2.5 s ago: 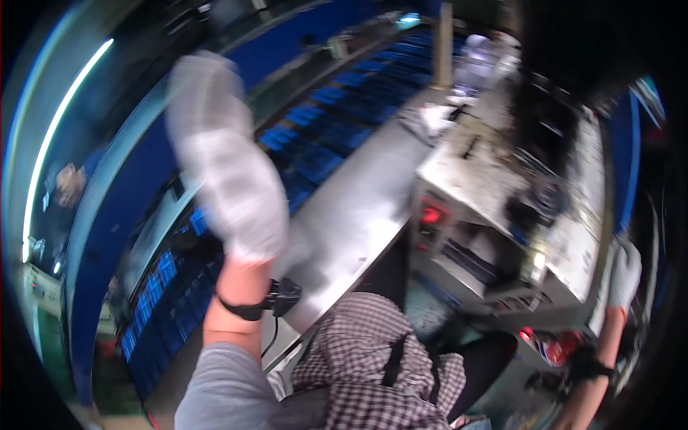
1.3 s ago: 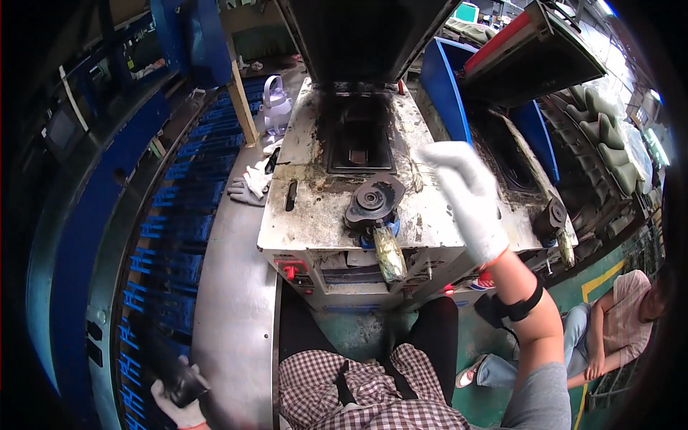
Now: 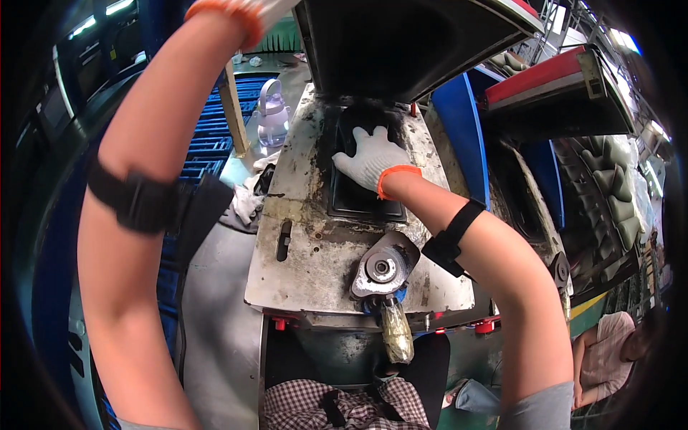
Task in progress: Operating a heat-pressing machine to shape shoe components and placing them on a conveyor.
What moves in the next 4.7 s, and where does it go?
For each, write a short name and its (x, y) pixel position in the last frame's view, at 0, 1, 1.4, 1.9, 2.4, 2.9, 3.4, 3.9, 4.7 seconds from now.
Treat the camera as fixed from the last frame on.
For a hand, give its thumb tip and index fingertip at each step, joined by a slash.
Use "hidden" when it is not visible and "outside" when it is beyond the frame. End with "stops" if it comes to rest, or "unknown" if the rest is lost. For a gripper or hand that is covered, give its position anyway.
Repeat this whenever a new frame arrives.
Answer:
red press lid with black handle: (398, 43) (373, 123) (374, 141) (372, 144) (370, 149) (373, 142) stops
locking lever with taped handle: (390, 296) (390, 296) (385, 297) (362, 295) (397, 296) (403, 275) (392, 273) (388, 270) (408, 285)
black shoe: (363, 145) (380, 202) hidden hidden hidden hidden hidden hidden hidden
left hand: outside (413, 83)/(396, 71) (401, 127)/(385, 121) (392, 160)/(380, 155) (385, 207)/(373, 204) (391, 206)/(387, 195) (416, 220)/(388, 220) (413, 218)/(387, 210) (399, 206)/(378, 205)
right hand: (341, 157)/(364, 134) (408, 327)/(382, 319) (403, 306)/(358, 305) (332, 326)/(305, 309) (417, 323)/(393, 315) (407, 280)/(418, 259) (388, 278)/(402, 267) (387, 281)/(403, 274) outside

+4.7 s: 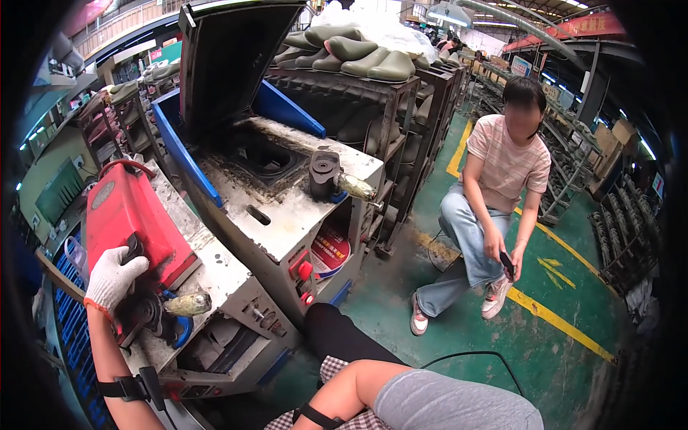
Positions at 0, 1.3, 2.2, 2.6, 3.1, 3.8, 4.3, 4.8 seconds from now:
left hand: (142, 262)/(136, 273) (158, 255)/(146, 259) (154, 256)/(144, 255) (154, 257)/(142, 252) (153, 260)/(139, 254) (143, 263)/(131, 260) (141, 282)/(130, 274) (142, 272)/(128, 261)
right hand: outside outside (212, 389)/(203, 384) (175, 312)/(182, 292) (175, 318)/(179, 295) (218, 326)/(210, 306) (322, 415)/(327, 417) (315, 378)/(305, 369)

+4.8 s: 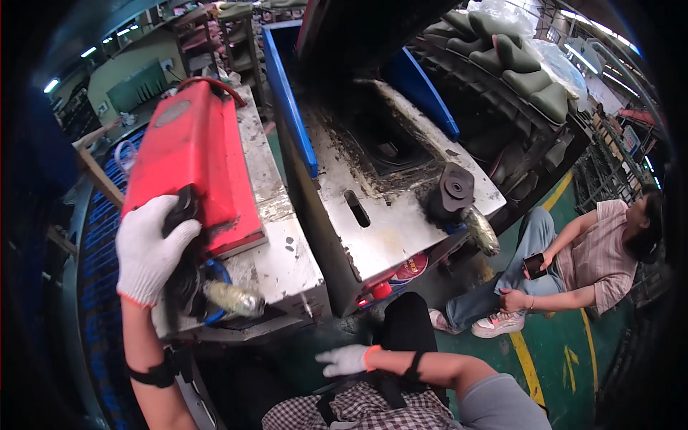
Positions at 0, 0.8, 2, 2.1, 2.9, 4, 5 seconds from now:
left hand: (190, 227)/(177, 207) (119, 340)/(122, 321) (133, 318)/(121, 305) (136, 312)/(123, 298) (146, 315)/(138, 295) (160, 372)/(135, 369) (165, 395)/(155, 391)
right hand: (327, 374)/(321, 359) (393, 190)/(378, 171) (400, 175)/(382, 179) (393, 175)/(376, 186) (399, 171)/(404, 145) (351, 199)/(344, 191) (337, 220)/(338, 204)

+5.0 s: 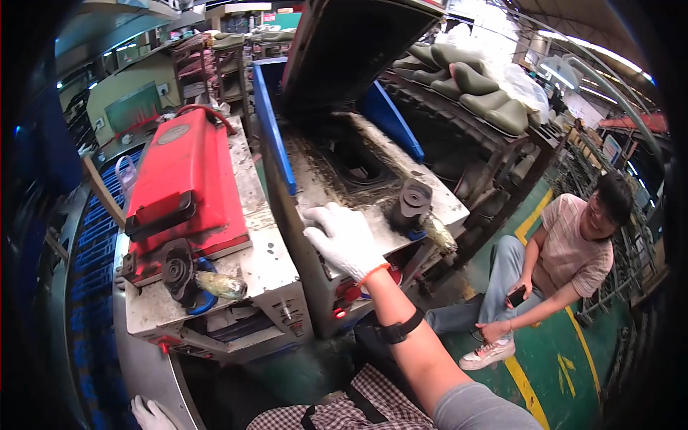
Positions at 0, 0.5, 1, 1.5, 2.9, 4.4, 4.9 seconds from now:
red press lid with black handle: (355, 54) (355, 54) (355, 54) (355, 54) (338, 67) (357, 131) (359, 132)
locking lever with taped handle: (427, 217) (427, 217) (427, 217) (427, 217) (427, 217) (423, 212) (411, 215)
black shoe: hidden hidden hidden outside (345, 155) hidden hidden
right hand: (311, 230)/(312, 218) (337, 207)/(334, 197) (349, 193)/(343, 186) (296, 281)/(285, 269) (337, 167)/(342, 141) (419, 237)/(418, 220) (396, 254)/(389, 235)

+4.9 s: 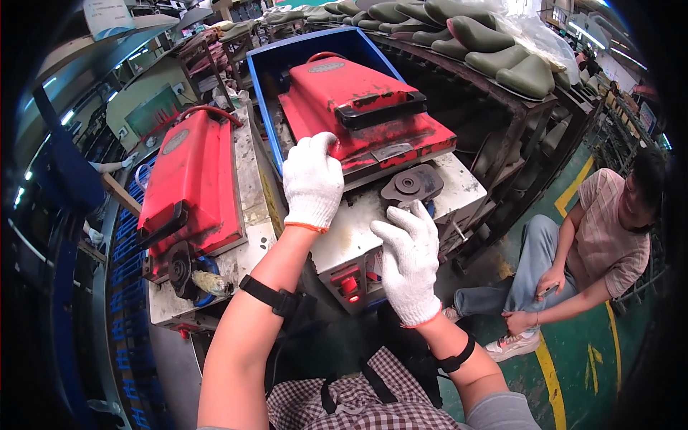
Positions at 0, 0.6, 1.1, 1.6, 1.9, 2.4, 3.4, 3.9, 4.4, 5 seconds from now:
red press lid with black handle: (360, 107) (355, 117) (342, 113) stops
locking lever with taped handle: (409, 202) (429, 186) (445, 186) stops
left hand: (329, 156)/(331, 140) (334, 179)/(334, 161) (281, 226)/(263, 192) (203, 222)/(187, 222) (198, 230)/(192, 230) (197, 220)/(190, 216) stops
right hand: (391, 246)/(380, 227) (473, 168)/(475, 150) (380, 158)/(379, 135) (385, 153)/(380, 135) (379, 152)/(378, 139) (380, 152)/(379, 140) (387, 150)/(383, 137) (383, 148)/(384, 137) (390, 147)/(390, 136) (387, 147)/(390, 137)

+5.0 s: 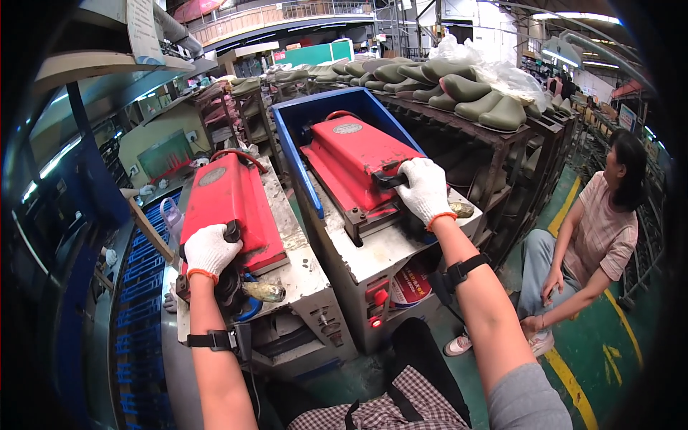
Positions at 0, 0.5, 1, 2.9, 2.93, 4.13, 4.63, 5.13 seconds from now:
left hand: (239, 243)/(229, 239) (250, 248)/(233, 243) (255, 244)/(232, 242) (249, 245)/(231, 245) (249, 245)/(230, 245) (247, 245)/(232, 253) (258, 244)/(240, 249) (259, 244)/(239, 248)
right hand: (401, 185)/(403, 176) (401, 185)/(400, 171) outside outside outside (255, 384)/(247, 374) outside outside

